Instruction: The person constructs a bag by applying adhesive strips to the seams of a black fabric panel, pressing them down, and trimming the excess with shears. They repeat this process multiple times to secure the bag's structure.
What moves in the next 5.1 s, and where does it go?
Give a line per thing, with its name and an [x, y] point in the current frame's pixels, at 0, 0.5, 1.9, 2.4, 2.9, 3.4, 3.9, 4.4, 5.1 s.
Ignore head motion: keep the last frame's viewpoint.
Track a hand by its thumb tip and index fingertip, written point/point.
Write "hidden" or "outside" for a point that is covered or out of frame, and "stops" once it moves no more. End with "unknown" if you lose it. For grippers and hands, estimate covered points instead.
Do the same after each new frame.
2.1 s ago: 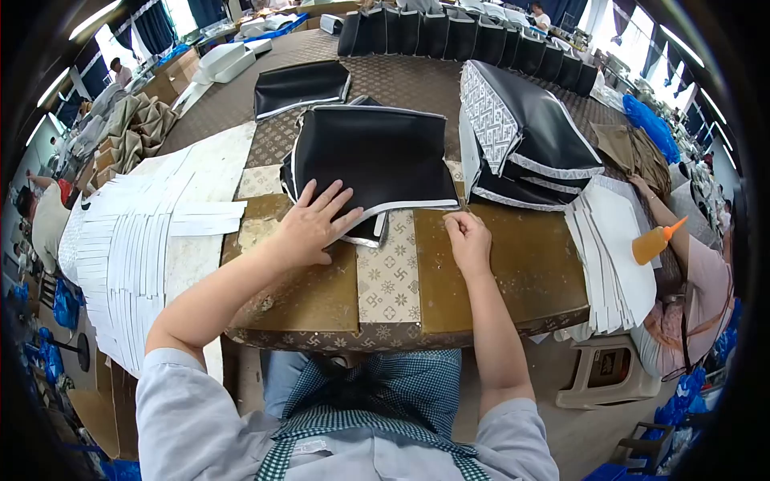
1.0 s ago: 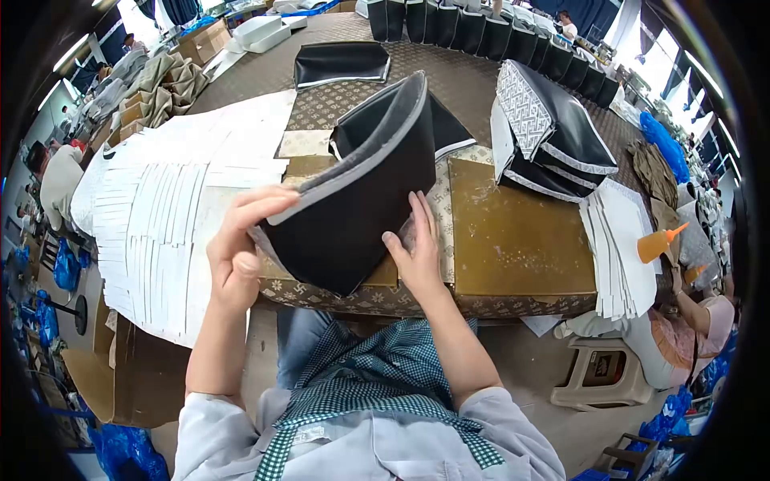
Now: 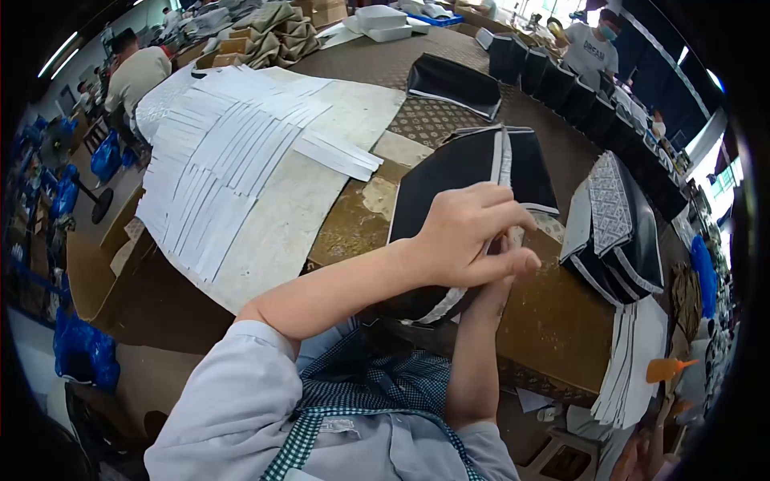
black bag with patterned lining: [443, 186] [449, 209] [441, 199] stops
patterned adhesive strip: hidden hidden [332, 147] [254, 83] [291, 218] [453, 394] [410, 343] [431, 348] [455, 340]
patterned adhesive strip: hidden hidden hidden hidden hidden [449, 391] [552, 386] [569, 363] [560, 388]
left hand: [532, 264]/[525, 226] [416, 194]/[421, 163] [350, 160]/[349, 154] [229, 77]/[226, 78] [271, 184]/[283, 181] [460, 356]/[464, 349] [391, 299]/[402, 293] [419, 321]/[429, 309] [471, 238]/[478, 191]
right hand: [506, 244]/[500, 220] [427, 286]/[481, 258] [366, 184]/[366, 169] [364, 186]/[367, 170] [327, 222]/[332, 212] [471, 382]/[475, 382] [575, 367]/[569, 374] [573, 361]/[593, 355] [451, 353]/[457, 352]

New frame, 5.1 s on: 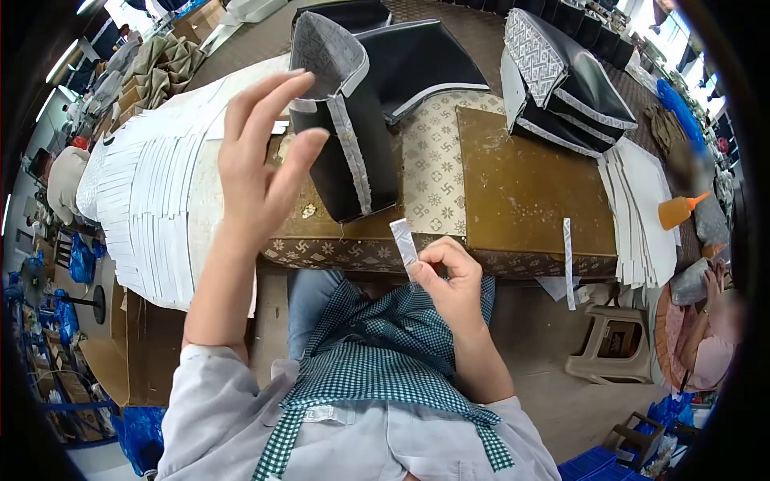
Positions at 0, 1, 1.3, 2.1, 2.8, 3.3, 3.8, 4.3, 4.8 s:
black bag with patterned lining: [343, 126] [338, 110] [342, 119] [350, 133] [348, 142] [341, 144] [338, 132] [353, 134] [372, 139]
patterned adhesive strip: [407, 250] [353, 156] [356, 161] [353, 150] [344, 154] [345, 157] [351, 153] hidden hidden
left hand: [323, 129]/[306, 82] [355, 127]/[336, 103] [341, 135]/[339, 103] [338, 111]/[336, 75] [336, 127]/[330, 112] [339, 127]/[331, 111] [323, 87]/[331, 80] outside [423, 109]/[400, 105]
right hand: [409, 265]/[415, 262] [358, 182]/[366, 187] [363, 178]/[367, 185] [373, 202]/[384, 202] [344, 195]/[348, 173] [346, 247]/[351, 193] [518, 245]/[520, 243] [573, 251]/[575, 259] [567, 250]/[571, 256]

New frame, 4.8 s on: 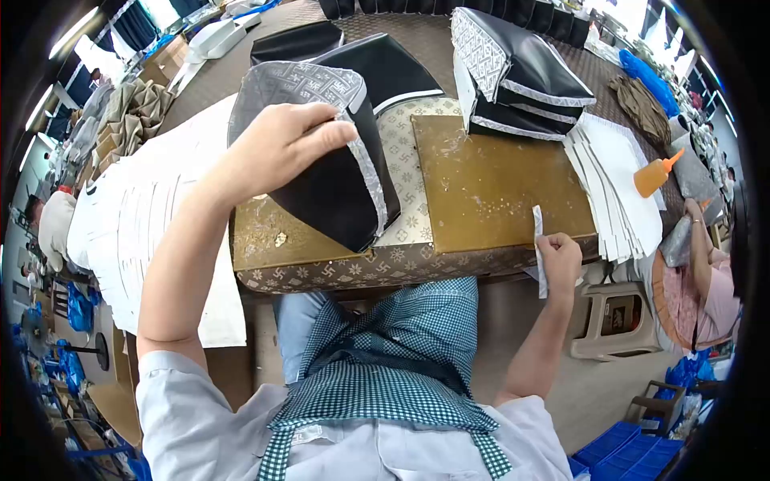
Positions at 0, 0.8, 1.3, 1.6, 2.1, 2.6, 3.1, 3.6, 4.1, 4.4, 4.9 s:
black bag with patterned lining: [327, 162] [284, 173] [285, 174] [289, 174] [289, 188] [300, 189] [289, 182] [290, 184] [306, 187] [358, 231] outside
patterned adhesive strip: [540, 250] [315, 253] [315, 252] [304, 234] [306, 219] [304, 204] [307, 206] [310, 210] [336, 240] [435, 226] hidden
left hand: [351, 131]/[336, 130] [252, 174]/[255, 177] [280, 211]/[264, 157] [277, 195]/[269, 173] [281, 188]/[270, 157] [282, 162]/[275, 139] [297, 182]/[292, 163] [300, 179]/[296, 161] [319, 225]/[297, 207] [398, 344]/[395, 166] [314, 284]/[308, 240]
right hand: [540, 238]/[546, 243] [312, 243]/[319, 250] [311, 234]/[315, 241] [311, 237]/[316, 240] [332, 267]/[337, 271] [326, 245]/[343, 248] [293, 225]/[296, 199] [320, 297]/[312, 255] [330, 283]/[381, 184] [406, 256]/[410, 251] [647, 37]/[656, 26]

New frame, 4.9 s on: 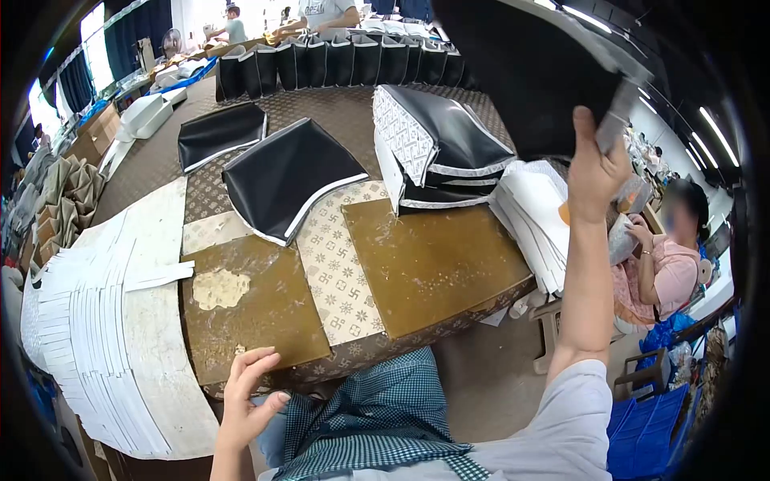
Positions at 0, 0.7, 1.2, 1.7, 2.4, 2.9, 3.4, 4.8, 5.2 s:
black bag with patterned lining: [541, 72] [439, 103] stops
black bag with patterned lining: [291, 174] [287, 176] [274, 178] [288, 219] [280, 228] stops
patterned adhesive strip: [159, 277] [159, 277] [159, 277] [159, 277] [152, 277] [144, 253] [54, 218] [372, 437] [364, 393]
left hand: [294, 398]/[275, 358] [245, 178]/[223, 159] [229, 214]/[235, 222] [273, 293]/[252, 271] [181, 275]/[181, 265] [138, 246]/[138, 247] [28, 213]/[27, 214] [368, 436]/[372, 428] [348, 377]/[357, 373]
right hand: [578, 112]/[589, 98] [419, 244]/[415, 228] [413, 243]/[409, 242] [332, 329]/[333, 292] [227, 339]/[217, 330] [182, 343]/[169, 314] [181, 343]/[171, 317] [467, 283]/[474, 286] [440, 308]/[451, 310]

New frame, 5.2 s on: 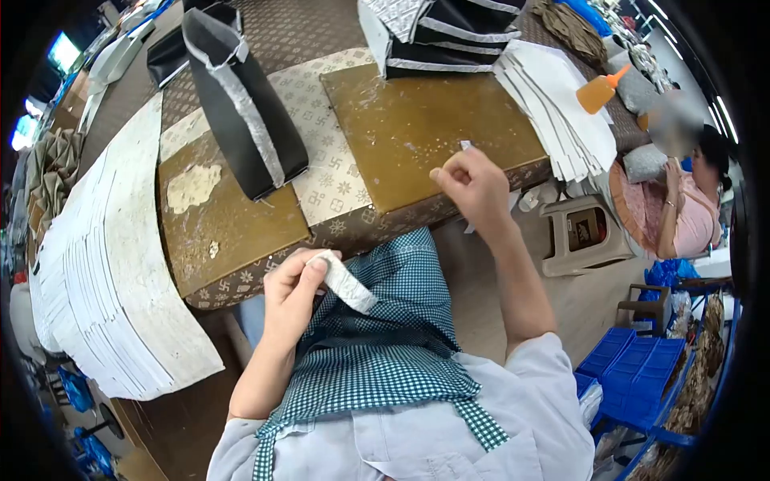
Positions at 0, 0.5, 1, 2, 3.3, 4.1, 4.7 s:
patterned adhesive strip: hidden [359, 294] [427, 275] [435, 210] stops
patterned adhesive strip: [345, 283] [350, 288] [318, 272] [304, 286] [249, 159] [247, 134] [245, 135]
left hand: [322, 262]/[334, 257] [341, 268]/[341, 248] [247, 249]/[262, 240] [257, 263]/[276, 245] [196, 76]/[190, 96] [221, 105]/[199, 98] [218, 94]/[205, 87]
right hand: [436, 175]/[450, 179] [355, 275]/[365, 269] [464, 271]/[474, 265] [315, 287]/[317, 272] [256, 168]/[267, 169] [275, 177]/[284, 182] [283, 176]/[297, 175]

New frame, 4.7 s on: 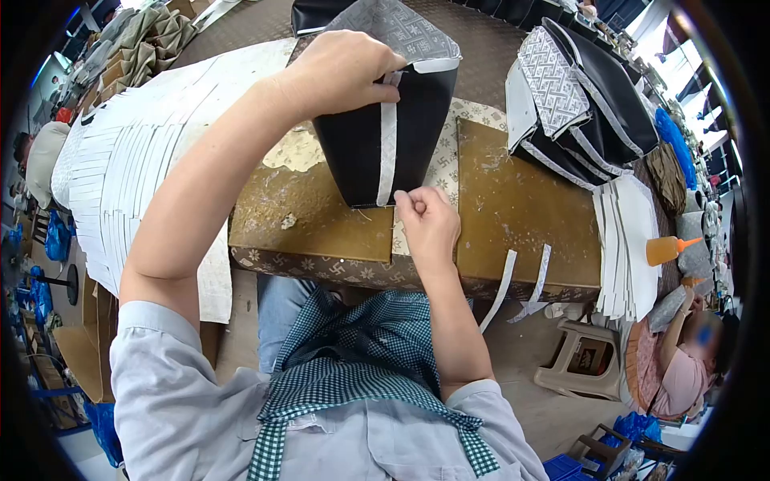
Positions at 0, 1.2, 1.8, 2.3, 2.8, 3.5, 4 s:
black bag with patterned lining: [385, 114] [372, 123] [361, 105] [377, 145] [362, 148] [355, 144] [352, 150]
patterned adhesive strip: [502, 292] [502, 292] [502, 292] [495, 299] [467, 285] [381, 223] [379, 217]
patterned adhesive strip: [387, 142] [375, 146] [368, 113] hidden hidden hidden hidden
left hand: [391, 93]/[380, 76] [374, 108]/[364, 104] [386, 31]/[390, 11] outside [431, 137]/[382, 138] [405, 146]/[349, 145] [381, 178]/[370, 130]
right hand: [398, 198]/[409, 203] [348, 251]/[371, 190] [513, 300]/[517, 295] [506, 286]/[502, 292] [471, 287]/[472, 291] [387, 229]/[396, 230] [384, 229]/[392, 232]

